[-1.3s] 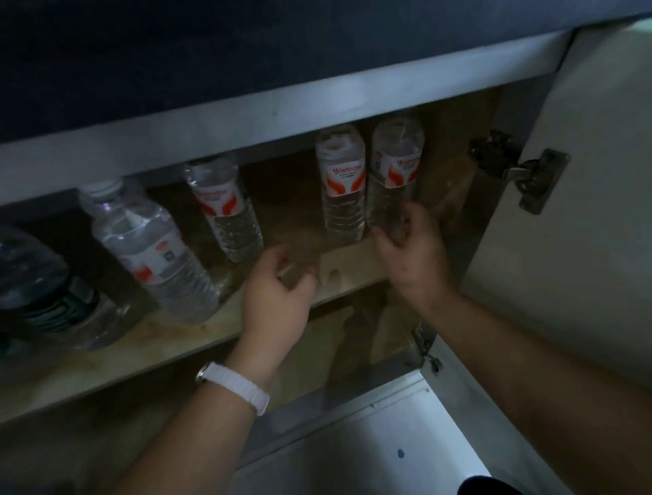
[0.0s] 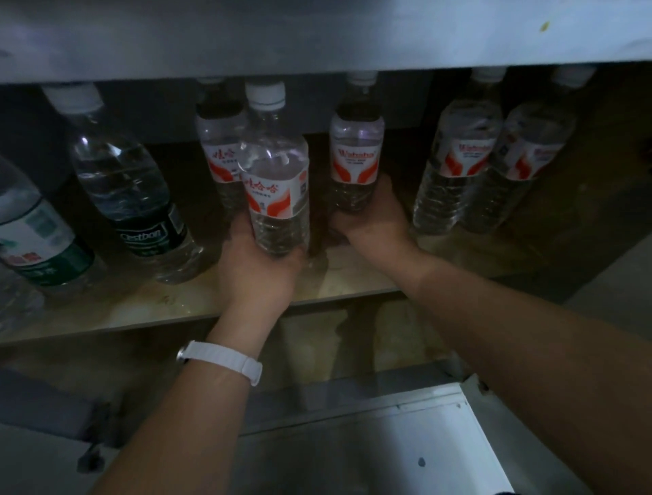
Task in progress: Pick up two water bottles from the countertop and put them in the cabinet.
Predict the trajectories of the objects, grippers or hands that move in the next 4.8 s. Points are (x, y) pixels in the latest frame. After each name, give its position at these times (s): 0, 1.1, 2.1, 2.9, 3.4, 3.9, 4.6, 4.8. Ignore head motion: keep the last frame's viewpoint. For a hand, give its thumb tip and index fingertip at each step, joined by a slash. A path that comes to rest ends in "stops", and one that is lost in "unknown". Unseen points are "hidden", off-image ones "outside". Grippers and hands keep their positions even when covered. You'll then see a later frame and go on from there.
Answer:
red-label Wahaha water bottle: (357, 158) (394, 158) (394, 173) stops
red-label Wahaha water bottle: (275, 189) (327, 160) (331, 165) stops
red-label Wahaha water bottle: (224, 158) (224, 158) (236, 163) (258, 168) (259, 164) (247, 168) stops
dark-green-label C'estbon water bottle: (134, 204) (134, 204) (139, 200) (179, 177) stops
green-capped Nongfu Spring water bottle: (31, 237) (31, 237) (31, 237) (31, 237) (31, 237) (31, 237) (10, 206) (69, 193)
red-label Wahaha water bottle: (12, 301) (12, 301) (12, 301) (12, 301) (12, 301) (12, 301) outside outside
left hand: (305, 235)/(265, 202) (352, 212)/(300, 189) (186, 251)/(112, 220) (208, 232)/(167, 199) (209, 239)/(175, 208) outside (6, 266)/outside (39, 248)/outside
right hand: (322, 213)/(355, 174) (362, 213)/(372, 180) (222, 223)/(254, 179) (238, 221)/(268, 192) (232, 220)/(266, 179) (114, 265)/(130, 223) (13, 267)/(53, 216) (70, 248)/(100, 204)

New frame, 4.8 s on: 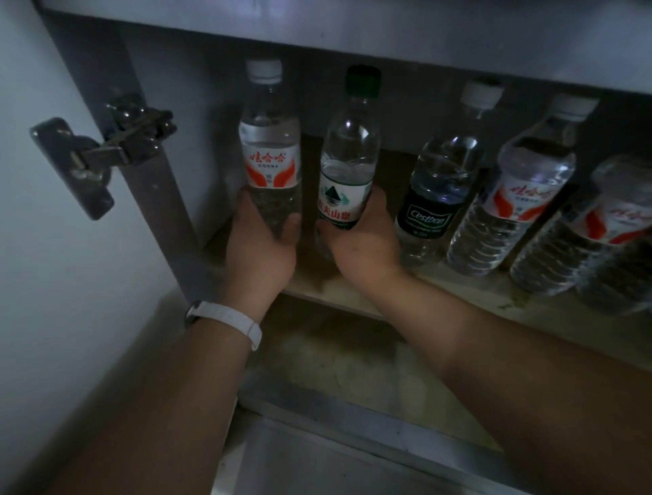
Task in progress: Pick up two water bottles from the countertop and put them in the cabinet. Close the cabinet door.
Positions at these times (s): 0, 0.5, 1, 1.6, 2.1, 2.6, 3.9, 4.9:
green-capped Nongfu Spring water bottle: (347, 176) (360, 168) (368, 176) hidden hidden hidden hidden hidden
red-label Wahaha water bottle: (271, 163) (294, 155) (301, 159) hidden hidden hidden hidden hidden
pale green cabinet door: (71, 286) (71, 286) (71, 286) (71, 286) (71, 286) (71, 286) outside (245, 392)
left hand: (293, 212)/(264, 184) (310, 203)/(285, 175) (330, 259)/(314, 216) (470, 426)/(431, 351) unknown
right hand: (315, 220)/(351, 190) (330, 210)/(367, 184) (352, 272)/(370, 216) (630, 453)/(581, 383) unknown

